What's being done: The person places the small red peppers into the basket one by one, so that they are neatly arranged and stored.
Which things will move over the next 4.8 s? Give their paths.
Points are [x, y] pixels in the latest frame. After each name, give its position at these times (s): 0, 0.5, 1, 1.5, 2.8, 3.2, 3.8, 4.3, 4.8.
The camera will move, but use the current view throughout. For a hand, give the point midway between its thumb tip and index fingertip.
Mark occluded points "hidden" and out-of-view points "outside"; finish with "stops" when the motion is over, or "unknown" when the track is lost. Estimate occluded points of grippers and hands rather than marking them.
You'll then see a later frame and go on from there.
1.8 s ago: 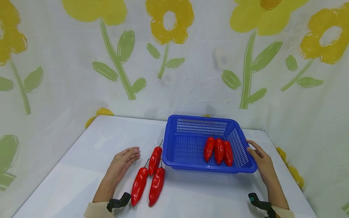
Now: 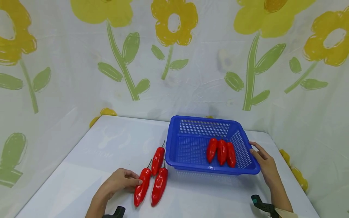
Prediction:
small red pepper: [142, 186] [139, 184] [142, 174] [150, 157] [186, 136] [194, 134] [200, 136] [202, 143] [201, 146]
left hand: [139, 182] [135, 180] [138, 170] [145, 152] [182, 133] [190, 131] [197, 134] [198, 140] [197, 143]

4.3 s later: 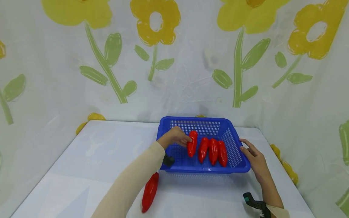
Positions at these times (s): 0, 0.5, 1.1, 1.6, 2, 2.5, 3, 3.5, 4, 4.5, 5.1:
left hand: [189, 140] [188, 143] [190, 146] [189, 141] [188, 138] [182, 135] [171, 134] [154, 136] [144, 148] [141, 157] [144, 162]

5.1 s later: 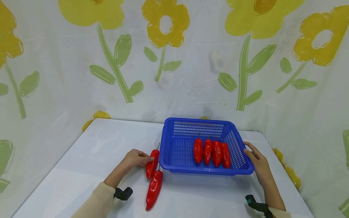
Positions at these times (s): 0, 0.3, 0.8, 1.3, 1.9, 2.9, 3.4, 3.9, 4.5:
small red pepper: [152, 163] [152, 163] [150, 160] [148, 156] [148, 152] [165, 140] [177, 137] [183, 139] [190, 139]
left hand: [149, 161] [148, 161] [146, 157] [142, 154] [143, 149] [160, 136] [171, 134] [178, 137] [185, 137]

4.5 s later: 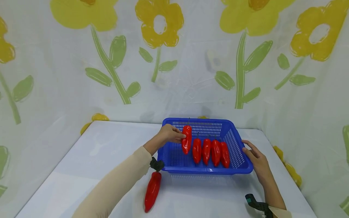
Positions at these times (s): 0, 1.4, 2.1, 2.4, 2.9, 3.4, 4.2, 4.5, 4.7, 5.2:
small red pepper: [187, 139] [188, 148] [189, 151] stops
left hand: [183, 137] [183, 142] [184, 146] [183, 143] [183, 141] [182, 139] [158, 142] [152, 153] [151, 162] [149, 177]

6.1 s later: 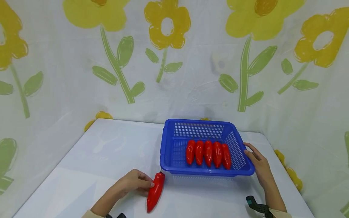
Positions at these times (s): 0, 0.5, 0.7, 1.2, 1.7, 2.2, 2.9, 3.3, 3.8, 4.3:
small red pepper: [155, 191] [151, 188] [150, 185] [145, 174] [150, 161] [162, 149] [178, 143] [185, 144] stops
left hand: [151, 187] [147, 184] [145, 181] [140, 169] [144, 156] [157, 144] [174, 140] [180, 141] [181, 142] [181, 144]

